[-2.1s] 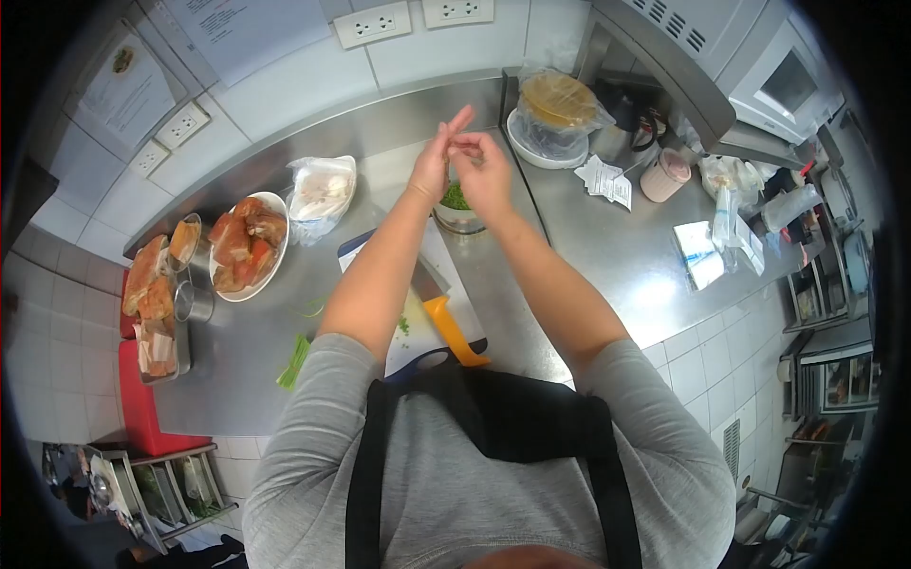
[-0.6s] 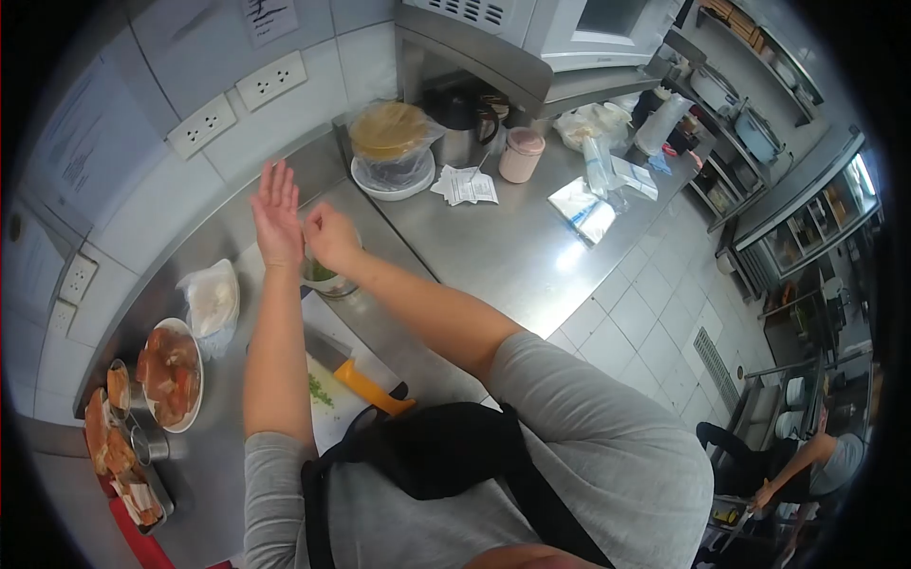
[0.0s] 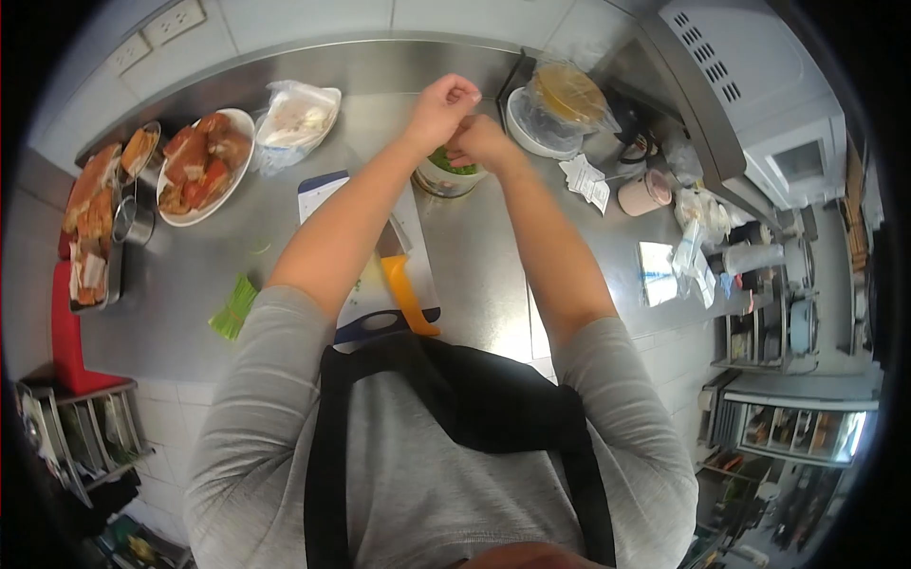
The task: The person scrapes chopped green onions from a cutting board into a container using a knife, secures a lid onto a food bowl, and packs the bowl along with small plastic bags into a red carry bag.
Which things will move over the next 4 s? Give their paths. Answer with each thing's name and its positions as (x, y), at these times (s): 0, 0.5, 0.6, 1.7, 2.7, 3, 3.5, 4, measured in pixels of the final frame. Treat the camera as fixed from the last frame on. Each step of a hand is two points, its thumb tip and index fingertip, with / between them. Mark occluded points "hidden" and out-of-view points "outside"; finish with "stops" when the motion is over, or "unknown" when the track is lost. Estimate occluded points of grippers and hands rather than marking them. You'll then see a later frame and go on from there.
knife with orange handle: (393, 262) (393, 262) (393, 262) (386, 239) (404, 268) (405, 279) (414, 309) (434, 298)
pile of chopped green onions: (357, 284) (357, 284) (357, 284) (347, 262) (361, 262) (337, 266) (348, 261) (356, 257)
left hand: (471, 98)/(473, 94) (461, 153)/(466, 139) (462, 154)/(468, 141) (357, 234)/(337, 201) (378, 278)/(351, 228) (401, 340)/(402, 290) (385, 291)/(383, 248) (355, 266)/(358, 239)
right hand: (447, 139)/(442, 137) (485, 90)/(453, 118) (486, 91)/(451, 117) (402, 299)/(405, 249) (420, 311)/(421, 281) (421, 303)/(408, 297) (441, 330)/(426, 327) (461, 357)/(456, 318)

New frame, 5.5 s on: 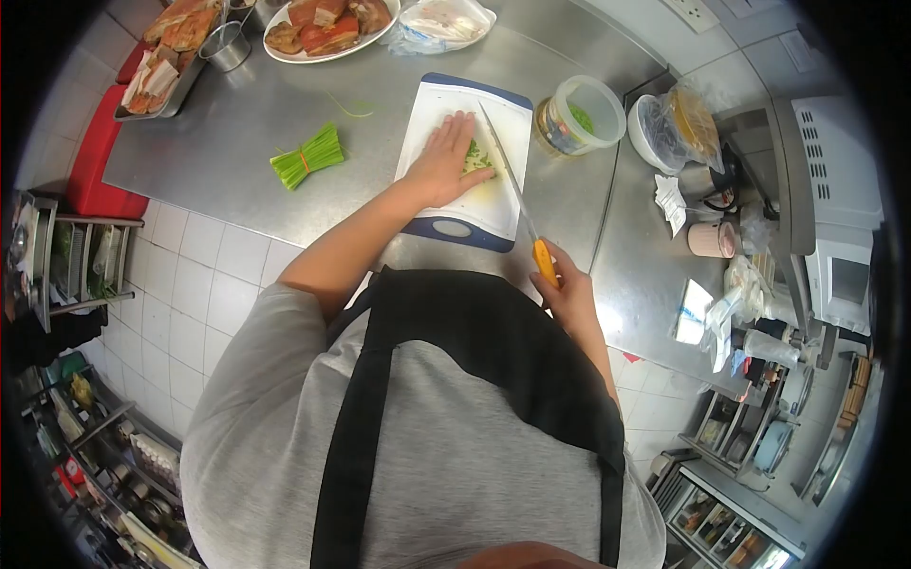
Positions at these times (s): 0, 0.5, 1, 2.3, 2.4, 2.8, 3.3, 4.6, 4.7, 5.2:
knife with orange handle: (525, 216) (524, 209) (518, 213) (528, 180) (533, 185) (544, 184) stops
left hand: (490, 173)/(467, 115) (445, 175)/(415, 128) (347, 111)/(369, 91) (323, 134)/(334, 121) (322, 120)/(333, 110) (309, 141)/(318, 131) (298, 149)/(305, 139) (351, 239)/(377, 257) (353, 237)/(380, 256) (352, 236)/(369, 249)
right hand: (533, 279)/(543, 244) (520, 275)/(538, 240) (514, 278)/(531, 241) (522, 237)/(537, 205) (538, 231)/(548, 200) (402, 139)/(386, 128) (384, 142)/(371, 129) (347, 144)/(333, 127) (352, 188)/(334, 171) (367, 186)/(353, 172)

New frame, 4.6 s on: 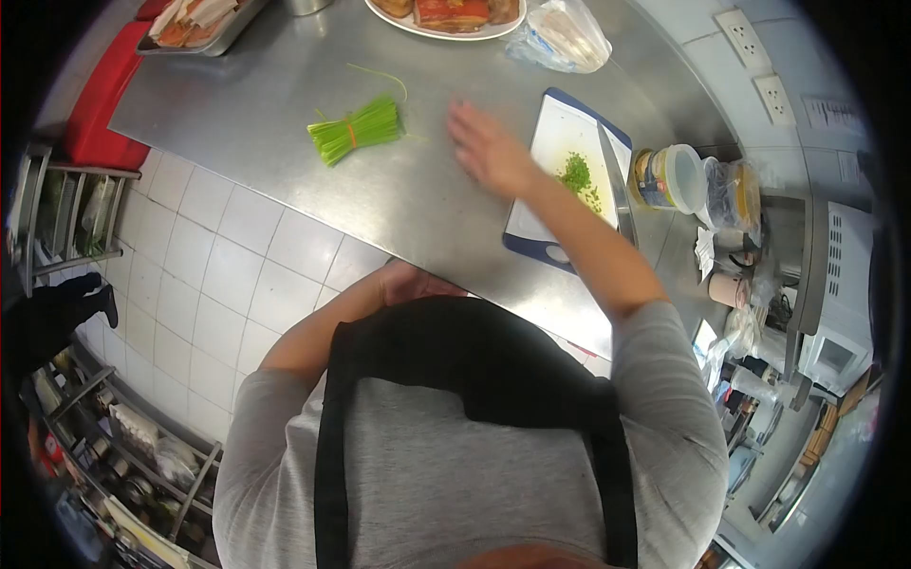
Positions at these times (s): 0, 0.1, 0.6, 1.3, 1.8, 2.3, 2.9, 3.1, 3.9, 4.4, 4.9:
left hand: (442, 250)/(464, 272) (443, 248)/(466, 271) (443, 247)/(468, 268) (440, 265)/(467, 279) (439, 269)/(467, 281) (432, 268)/(458, 281) (431, 260)/(456, 280) (432, 257)/(455, 279) (420, 265)/(447, 283) (399, 251)/(425, 262) (393, 253)/(418, 259)
right hand: (465, 147)/(452, 123) (474, 204)/(456, 178) (488, 204)/(473, 184) (476, 224)/(458, 210) (471, 178)/(459, 175) (435, 263)/(464, 217) (429, 212)/(440, 175) (470, 262)/(468, 236) (428, 302)/(463, 256) (385, 303)/(387, 244) (378, 312)/(363, 273)

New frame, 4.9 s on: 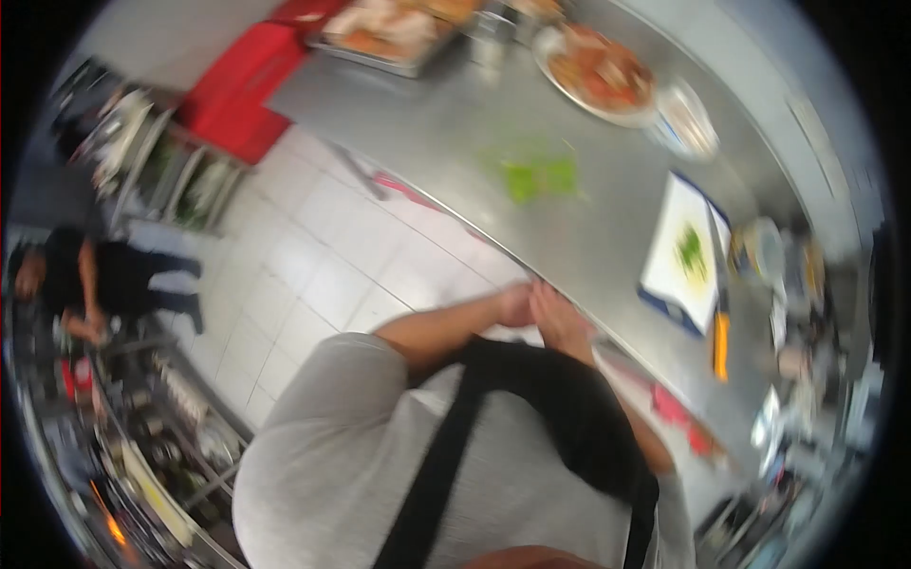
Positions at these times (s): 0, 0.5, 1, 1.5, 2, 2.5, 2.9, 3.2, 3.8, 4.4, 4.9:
knife with orange handle: (720, 293) (720, 293) (720, 293) (720, 293) (720, 293) (720, 293) (720, 293) (720, 293) (727, 299) (708, 308) (692, 336)
left hand: (547, 289)/(565, 298) (637, 235)/(660, 247) (805, 216)/(805, 234) (811, 237)/(801, 237) (817, 226)/(803, 235) (807, 215)/(791, 219) (798, 302)/(809, 271) (790, 251)/(805, 229) (703, 237)/(705, 193) (701, 253)/(710, 197) (702, 270)/(720, 230)
right hand: (535, 333)/(534, 296) (648, 286)/(660, 261) (798, 258)/(806, 250) (797, 268)/(807, 261) (778, 266)/(793, 251) (798, 274)/(810, 252) (827, 269)/(805, 236) (818, 319)/(812, 292) (731, 339)/(739, 317) (713, 347)/(720, 328) (701, 364)/(699, 346)

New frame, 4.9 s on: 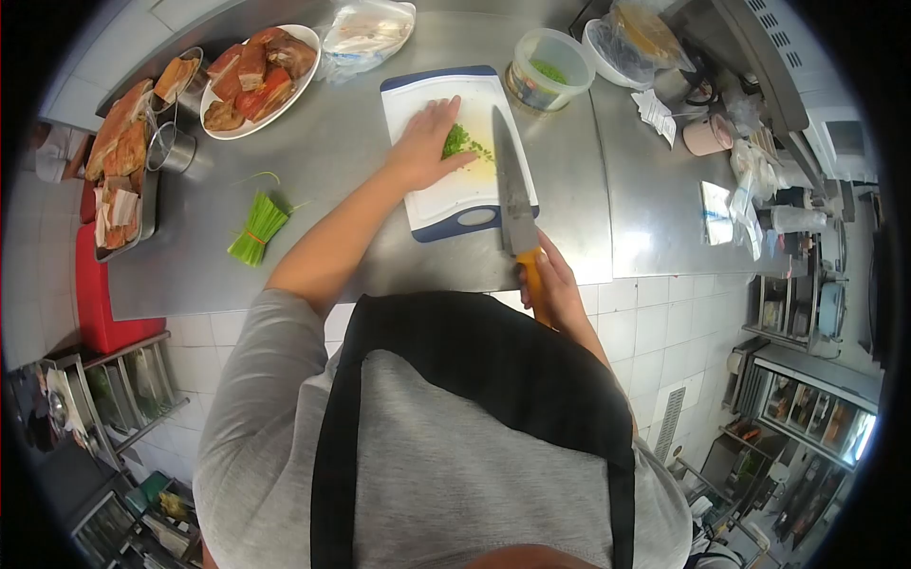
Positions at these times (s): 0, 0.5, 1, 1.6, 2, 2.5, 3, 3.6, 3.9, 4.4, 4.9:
knife with orange handle: (520, 225) (506, 229) (473, 231) (454, 207) (562, 132) (599, 101) (637, 200) (583, 165) (592, 171) (488, 143) (486, 139)
pile of chopped green onions: (458, 141) (463, 146) (458, 150) (505, 120) (539, 101) (581, 79) stops
left hand: (469, 156)/(456, 99) (471, 142)/(466, 106) (475, 133)/(469, 107) (444, 112)/(443, 93) (562, 8)/outside (553, 13)/(543, 12) (555, 14)/(543, 12) outside/(551, 6) (581, 20)/(575, 3) (433, 75)/(439, 59) (543, 187)/(566, 118)
right hand: (540, 255)/(533, 232) (524, 256)/(517, 232) (491, 253)/(485, 230) (464, 232)/(465, 207) (584, 144)/(580, 121) (604, 143)/(609, 110) (640, 255)/(650, 216) (627, 187)/(607, 165) (633, 192)/(615, 169) (505, 183)/(501, 156) (603, 313)/(613, 285)

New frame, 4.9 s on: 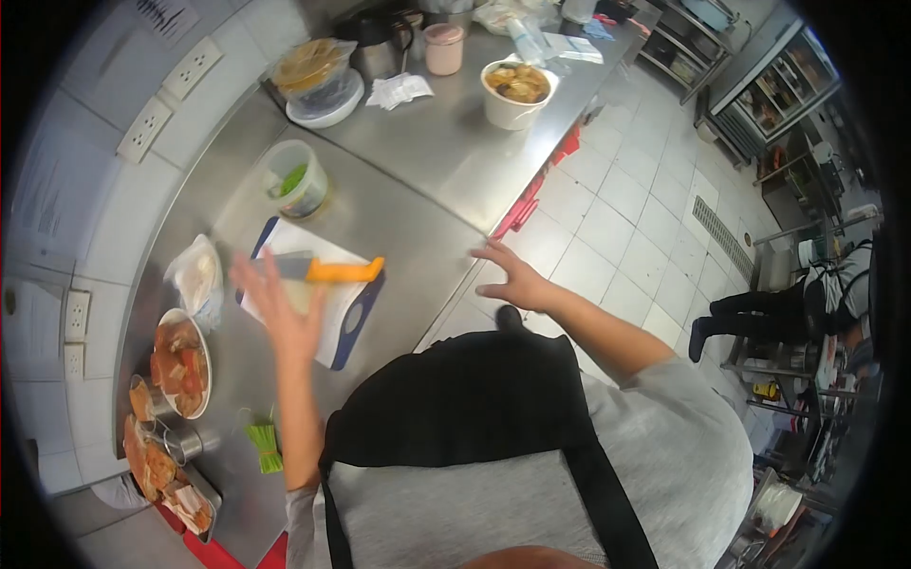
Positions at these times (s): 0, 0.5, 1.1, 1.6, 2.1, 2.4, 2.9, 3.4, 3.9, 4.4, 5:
white paper bowl of food: (515, 90) (515, 90) (515, 90) (515, 90) (515, 90) (515, 90) (515, 90) (479, 133) (489, 122) (478, 128) (464, 115)
blue cloth: (596, 28) (596, 28) (596, 28) (584, 28) (638, 18) (611, 39) (453, 94) (469, 98) (525, 107) (528, 128) (516, 118)
left hand: (317, 286)/(267, 249) (620, 199)/(597, 202) (519, 265)/(513, 266) (572, 139)/(551, 118) (525, 114)/(520, 124) (490, 115)/(489, 123) (446, 122)/(441, 126) (441, 126)/(438, 128) (494, 144)/(448, 127) (518, 143)/(465, 139) (505, 134)/(452, 128)
right hand: (475, 284)/(472, 250) (832, 223)/(827, 172) (637, 189)/(636, 189) (584, 34)/(582, 21) (634, 3)/outside (599, 25)/(588, 20) (450, 99)/(440, 101) (469, 92)/(463, 100) (506, 90)/(495, 90) (514, 108)/(501, 104) (502, 97)/(490, 92)

